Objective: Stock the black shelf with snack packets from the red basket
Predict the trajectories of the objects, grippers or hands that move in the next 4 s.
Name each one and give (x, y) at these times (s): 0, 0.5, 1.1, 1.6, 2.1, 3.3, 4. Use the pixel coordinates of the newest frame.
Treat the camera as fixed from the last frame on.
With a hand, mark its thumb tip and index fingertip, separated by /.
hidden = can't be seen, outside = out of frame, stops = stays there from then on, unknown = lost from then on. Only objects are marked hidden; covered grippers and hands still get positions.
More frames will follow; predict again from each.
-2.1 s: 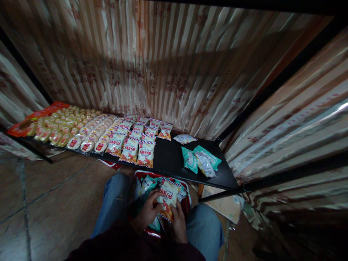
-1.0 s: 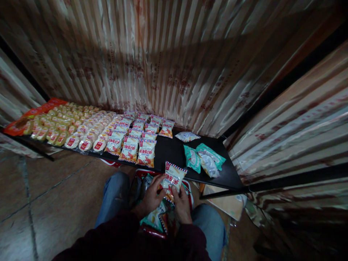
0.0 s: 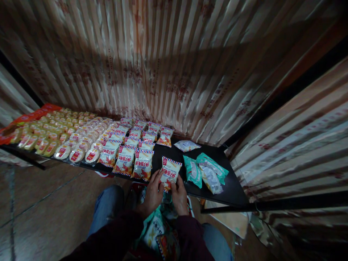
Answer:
white and orange snack packet with striped ends: (170, 174) (169, 164) (168, 155) (168, 147) (166, 143) stops
left hand: (161, 183)/(164, 171) (162, 179)/(163, 166) (164, 175)/(165, 160) (165, 167)/(165, 154) (164, 160)/(163, 149) (163, 158)/(162, 147) (166, 161)/(164, 151)
right hand: (172, 180)/(175, 172) (172, 171)/(175, 164) (172, 162)/(173, 156) (171, 153)/(172, 148) (170, 149)/(171, 144) unknown

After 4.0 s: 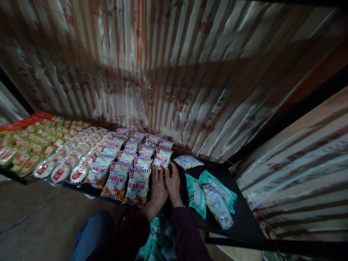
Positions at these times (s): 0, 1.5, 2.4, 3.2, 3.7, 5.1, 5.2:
white and orange snack packet with striped ends: (163, 158) (159, 169) stops
left hand: (164, 180)/(162, 169) outside outside outside outside outside/(149, 259) outside/(148, 259)
right hand: (168, 169)/(170, 163) outside/(163, 257) outside/(168, 258) outside/(170, 252) (171, 260)/(174, 239) outside/(158, 253) outside/(158, 252)

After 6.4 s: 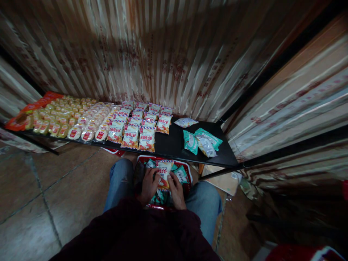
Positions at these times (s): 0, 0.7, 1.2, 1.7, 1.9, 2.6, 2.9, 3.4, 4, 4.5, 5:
white and orange snack packet with striped ends: (164, 175) (161, 171) (162, 173) (163, 173) (162, 173) (164, 173) (168, 172) (170, 174) (170, 173) (169, 163) (171, 152)
left hand: (157, 173)/(160, 171) (166, 178)/(163, 170) (162, 175)/(163, 170) (161, 172)/(164, 171) (160, 172)/(163, 169) (161, 175)/(163, 169) (163, 177)/(164, 171) (162, 178)/(163, 171) (164, 177)/(163, 173) (162, 167)/(161, 163) (163, 158)/(163, 155)
right hand: (169, 176)/(168, 172) (168, 178)/(166, 171) (171, 176)/(172, 171) (173, 176)/(171, 172) (171, 177)/(170, 170) (168, 178)/(169, 172) (168, 177)/(171, 170) (172, 176)/(171, 171) (173, 175)/(170, 174) (172, 168)/(174, 162) (173, 158)/(175, 152)

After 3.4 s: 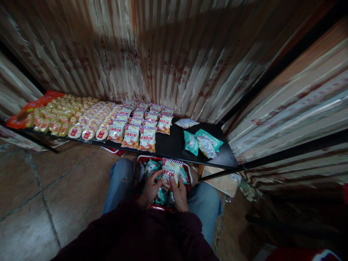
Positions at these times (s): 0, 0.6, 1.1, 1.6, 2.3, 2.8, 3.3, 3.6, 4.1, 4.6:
white and orange snack packet with striped ends: (170, 174) (171, 173) (169, 162) (171, 151) (172, 137) (170, 129) (168, 125) stops
left hand: (162, 179)/(164, 171) (164, 177)/(163, 173) (163, 167)/(162, 164) (164, 158)/(164, 155) (165, 152)/(164, 143) (166, 148)/(165, 138) (167, 144)/(165, 134) stops
right hand: (172, 177)/(172, 171) (174, 175)/(171, 175) (172, 168)/(175, 162) (174, 158)/(175, 153) (175, 143)/(176, 140) (174, 136)/(175, 133) (172, 132)/(172, 130) (171, 132)/(171, 130) stops

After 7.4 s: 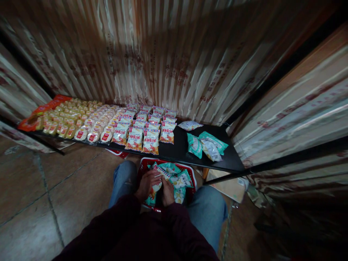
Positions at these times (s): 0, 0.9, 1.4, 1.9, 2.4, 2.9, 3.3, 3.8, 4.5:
white and orange snack packet with striped ends: (158, 179) (166, 182) (168, 174) (169, 174) (169, 174) (170, 175) (170, 175) (167, 172) (163, 176)
left hand: (155, 172)/(158, 173) (164, 176)/(163, 179) (165, 172)/(165, 171) (169, 181)/(168, 171) (167, 180)/(166, 176) (165, 179)/(165, 176) (162, 182)/(165, 173) (167, 179)/(163, 171) (165, 177)/(165, 172)

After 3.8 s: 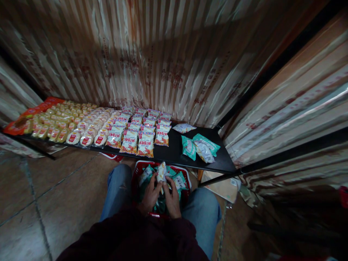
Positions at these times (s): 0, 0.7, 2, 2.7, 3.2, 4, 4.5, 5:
white and orange snack packet with striped ends: (162, 175) (158, 179) (161, 183) (164, 182) (166, 182) (165, 178) (167, 170) (168, 160)
left hand: (162, 182)/(158, 174) (160, 179)/(160, 175) (160, 186)/(162, 182) (158, 179)/(161, 176) (161, 185)/(159, 176) (163, 180)/(159, 176) (163, 177)/(161, 174) (159, 166)/(158, 167)
right hand: (165, 183)/(165, 177) (166, 185)/(165, 179) (171, 180)/(171, 177) (170, 182)/(170, 177) (167, 183)/(167, 177) (168, 181)/(168, 174) (172, 174)/(171, 168) unknown

